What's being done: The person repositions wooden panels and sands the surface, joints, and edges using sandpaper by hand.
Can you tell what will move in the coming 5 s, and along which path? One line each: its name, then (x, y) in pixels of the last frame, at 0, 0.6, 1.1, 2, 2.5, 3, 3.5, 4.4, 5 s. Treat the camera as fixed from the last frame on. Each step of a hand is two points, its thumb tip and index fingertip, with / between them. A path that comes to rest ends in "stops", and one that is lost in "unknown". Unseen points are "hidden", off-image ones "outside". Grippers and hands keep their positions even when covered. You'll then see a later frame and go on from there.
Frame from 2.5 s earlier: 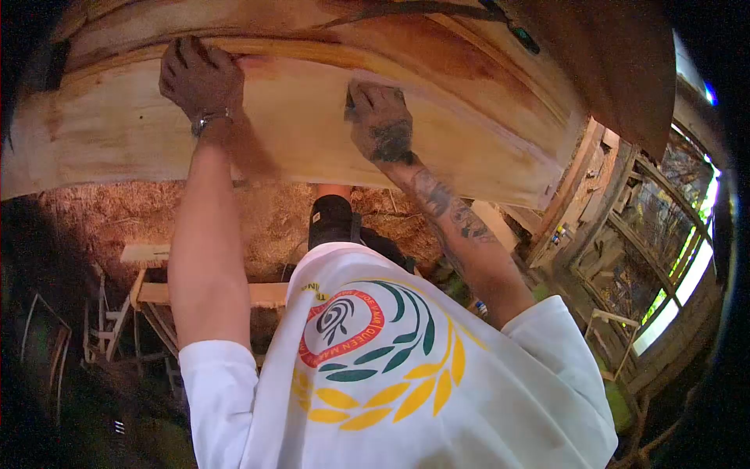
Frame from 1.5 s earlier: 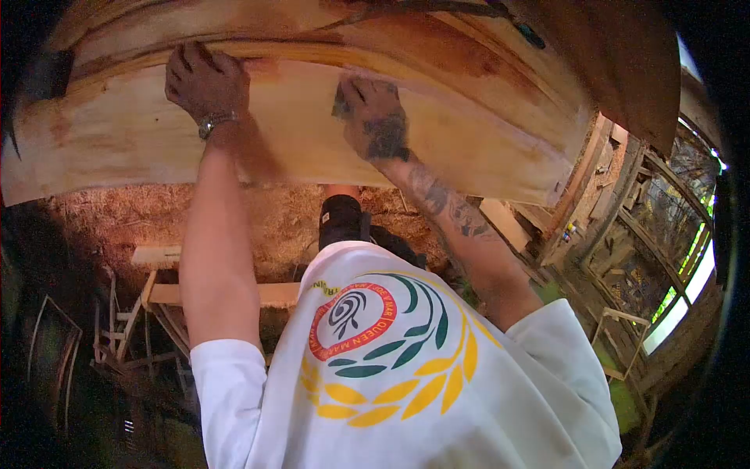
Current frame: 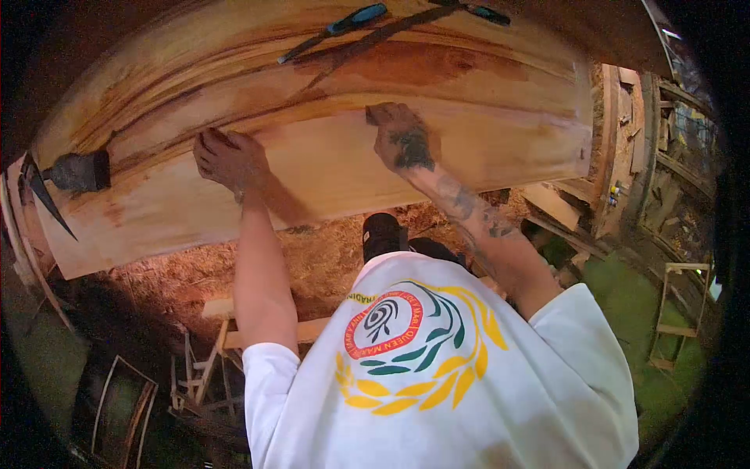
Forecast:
small gray sandpaper piece: (374, 115) (398, 161) (559, 213) (589, 160) (586, 162) (593, 101) (581, 92) stops
left hand: (231, 133)/(207, 129) (239, 131)/(215, 128) (231, 129)/(216, 125) (435, 219)/(419, 222) (513, 170)/(503, 172) (520, 52)/(522, 37) (512, 38)/(513, 26) (516, 40)/(518, 27) (515, 46)/(518, 28)
right hand: (375, 134)/(366, 117) (402, 181)/(395, 164) (559, 212)/(559, 209) (588, 166)/(587, 153) (587, 171)/(583, 165) (593, 106)/(591, 96) (579, 97)/(578, 86) stops

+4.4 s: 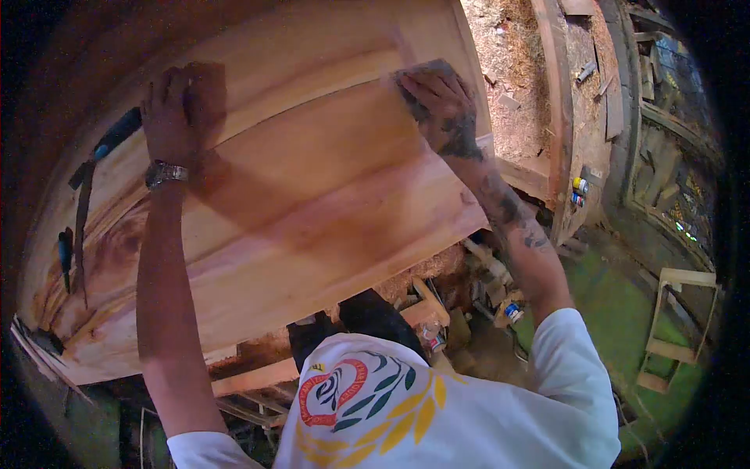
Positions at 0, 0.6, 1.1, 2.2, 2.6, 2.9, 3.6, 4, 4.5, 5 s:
small gray sandpaper piece: (422, 84) (411, 87) (379, 105) (357, 108) (364, 126) (373, 79) (325, 113) (333, 150) (486, 213) (477, 203)
right hand: (412, 96)/(405, 81) (426, 100)/(402, 82) (380, 117)/(365, 96) (355, 117)/(345, 95) (371, 134)/(355, 111) (377, 89)/(369, 72) (335, 127)/(319, 105) (342, 161)/(322, 142) (488, 218)/(489, 212) (472, 207)/(476, 200)

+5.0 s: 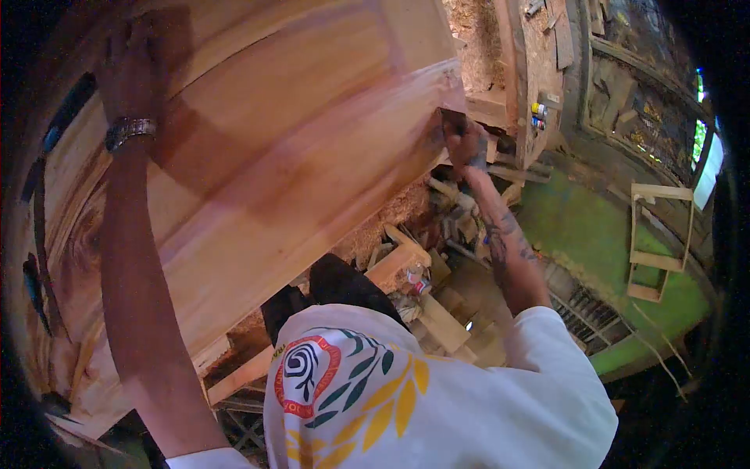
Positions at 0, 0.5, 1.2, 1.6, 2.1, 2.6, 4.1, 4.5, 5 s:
small gray sandpaper piece: (452, 122) (293, 9) (298, 61) (290, 52) (289, 41) (298, 33) hidden (332, 18) (347, 18)
left hand: (152, 43)/(144, 18) (173, 40)/(150, 14) (174, 34)/(150, 11) (177, 38)/(152, 11) (186, 43)/(157, 8) (288, 85)/(286, 38) (258, 53)/(267, 35) (293, 47)/(307, 9) (324, 57)/(327, 20)
right hand: (448, 126)/(450, 120) (331, 26)/(286, 4) (303, 57)/(286, 43) (311, 51)/(278, 39) (305, 64)/(271, 34) (314, 58)/(292, 34) (292, 81)/(287, 54) (318, 52)/(314, 20) (346, 52)/(336, 34)

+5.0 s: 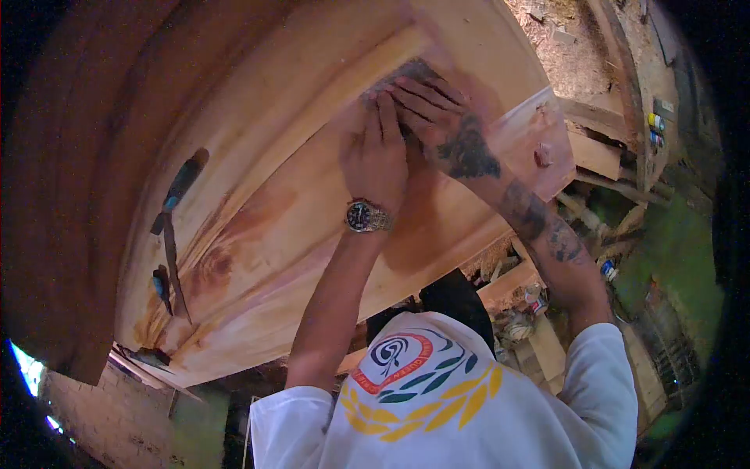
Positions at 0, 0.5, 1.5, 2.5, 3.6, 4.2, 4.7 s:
small gray sandpaper piece: (401, 84) (421, 85) (385, 92) (311, 165) (428, 82) (380, 84) (344, 140)
left hand: (389, 131)/(379, 94) (404, 111)/(399, 75) (361, 153)/(353, 107) (300, 173)/(314, 139) (400, 152)/(386, 96) (370, 92)/(380, 68) (312, 183)/(308, 145)
right hand: (408, 125)/(394, 105) (426, 106)/(420, 82) (383, 141)/(370, 119) (332, 180)/(322, 154) (422, 128)/(411, 112) (397, 104)/(397, 79) (334, 185)/(322, 162)

